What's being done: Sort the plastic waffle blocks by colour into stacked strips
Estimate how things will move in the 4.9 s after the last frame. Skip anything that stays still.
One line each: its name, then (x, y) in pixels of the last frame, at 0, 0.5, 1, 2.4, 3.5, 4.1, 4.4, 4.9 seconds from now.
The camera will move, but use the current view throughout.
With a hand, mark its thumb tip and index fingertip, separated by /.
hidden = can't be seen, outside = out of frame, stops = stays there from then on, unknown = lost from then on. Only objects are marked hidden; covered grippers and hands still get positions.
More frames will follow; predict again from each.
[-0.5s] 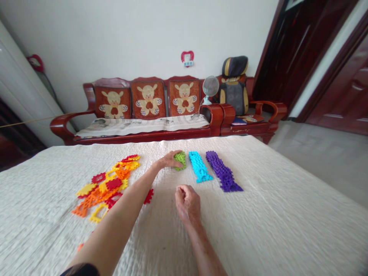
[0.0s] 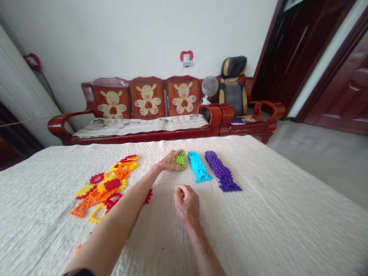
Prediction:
left hand: (182, 169)/(183, 150) (185, 165)/(182, 152) (184, 170)/(183, 152) (180, 149)/(181, 148) (173, 143)/(176, 149) (122, 180)/(129, 174) (126, 186)/(133, 179) (151, 197)/(144, 187)

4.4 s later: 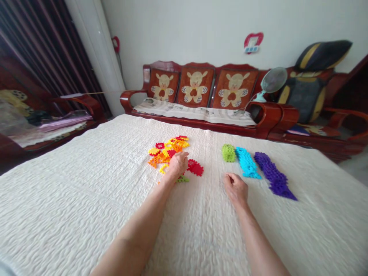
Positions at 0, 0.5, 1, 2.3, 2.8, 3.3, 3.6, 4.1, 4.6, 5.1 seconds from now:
left hand: (186, 157)/(189, 154) (203, 172)/(196, 164) (201, 170)/(199, 161) (196, 173)/(205, 164) (198, 169)/(204, 166) (196, 168)/(203, 162) (198, 165)/(203, 159) (191, 157)/(196, 154) (192, 154)/(196, 151) (162, 144)/(162, 144)

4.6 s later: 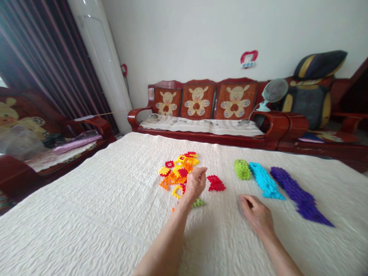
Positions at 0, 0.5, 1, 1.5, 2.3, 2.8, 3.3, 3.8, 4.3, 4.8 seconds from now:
pile of mixed-colour waffle blocks: (179, 175) (180, 176) (186, 178) (187, 182) (184, 183) (184, 184) (187, 184) (189, 182) (189, 182) (192, 181)
left hand: (205, 174)/(209, 171) (171, 163)/(171, 162) (176, 169)/(177, 165) (184, 157)/(185, 155) (190, 160)/(190, 154) (187, 158)/(188, 151) (189, 169)/(190, 163) (184, 218)/(185, 196) (183, 204)/(186, 201) (188, 185)/(187, 175)

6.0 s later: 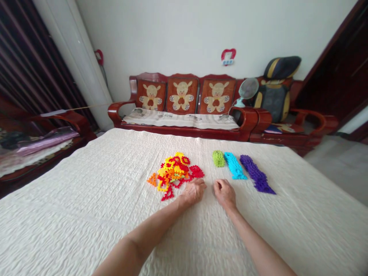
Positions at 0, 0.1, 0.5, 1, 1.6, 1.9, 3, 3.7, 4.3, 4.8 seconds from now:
red square block with round hole: (185, 160) (185, 160) (185, 160) (185, 160) (189, 156) (195, 157) (200, 153) stops
red square lattice block: (195, 169) (195, 169) (195, 169) (195, 169) (195, 169) (195, 169) (195, 169) (195, 169) (195, 167) (200, 152)
right hand: (216, 182)/(214, 183) (216, 182)/(214, 184) (216, 184)/(214, 184) (191, 161)/(187, 155) (191, 158)/(187, 154) (197, 155)/(194, 151) (201, 155)/(198, 153) (202, 156)/(196, 152) (200, 170)/(192, 164) (202, 154)/(201, 150)

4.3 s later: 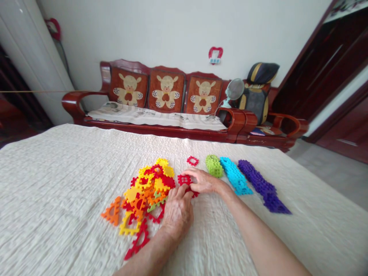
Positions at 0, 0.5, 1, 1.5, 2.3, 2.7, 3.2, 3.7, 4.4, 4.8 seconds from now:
red square lattice block: (185, 180) (191, 158) (190, 159) (192, 158) (192, 158) hidden hidden hidden hidden hidden
solid red square block: (193, 192) (193, 192) (193, 192) (193, 192) (193, 184) (195, 159) (193, 158) stops
left hand: (187, 200)/(195, 195) (187, 200)/(194, 197) (188, 200)/(196, 196) (188, 201)/(195, 195) (189, 203)/(193, 204) (189, 201)/(192, 205) (189, 201)/(193, 204) (190, 203)/(193, 204) (191, 205)/(196, 203) (140, 168)/(142, 165)
right hand: (192, 185)/(180, 176) (193, 160)/(191, 154) (191, 163)/(191, 159) (196, 174)/(185, 163) (197, 192)/(188, 182) (199, 163)/(193, 154) (192, 164)/(191, 155) (194, 171)/(182, 160) (165, 174)/(152, 165) (160, 177)/(150, 167)

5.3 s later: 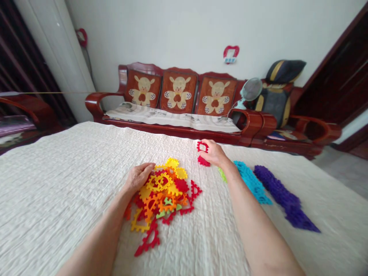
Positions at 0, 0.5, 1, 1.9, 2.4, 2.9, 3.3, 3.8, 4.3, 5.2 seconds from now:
red square block with round hole: (202, 147) (204, 158) (202, 159) (206, 159) (206, 159) (206, 159) (206, 159) hidden hidden hidden
red square lattice block: hidden hidden hidden (168, 174) (171, 168) (203, 175) (204, 177) (206, 159) stops
left hand: (154, 165)/(155, 166) (155, 168)/(156, 167) (155, 168)/(156, 166) (164, 171)/(165, 168) stops
right hand: (202, 152)/(200, 142) (204, 161)/(202, 155) (203, 165)/(200, 157) (176, 173)/(171, 173) (178, 165)/(174, 167) (210, 180)/(205, 178) (206, 184)/(198, 174) (209, 162)/(203, 154) (201, 175)/(195, 169) (206, 168)/(199, 156)

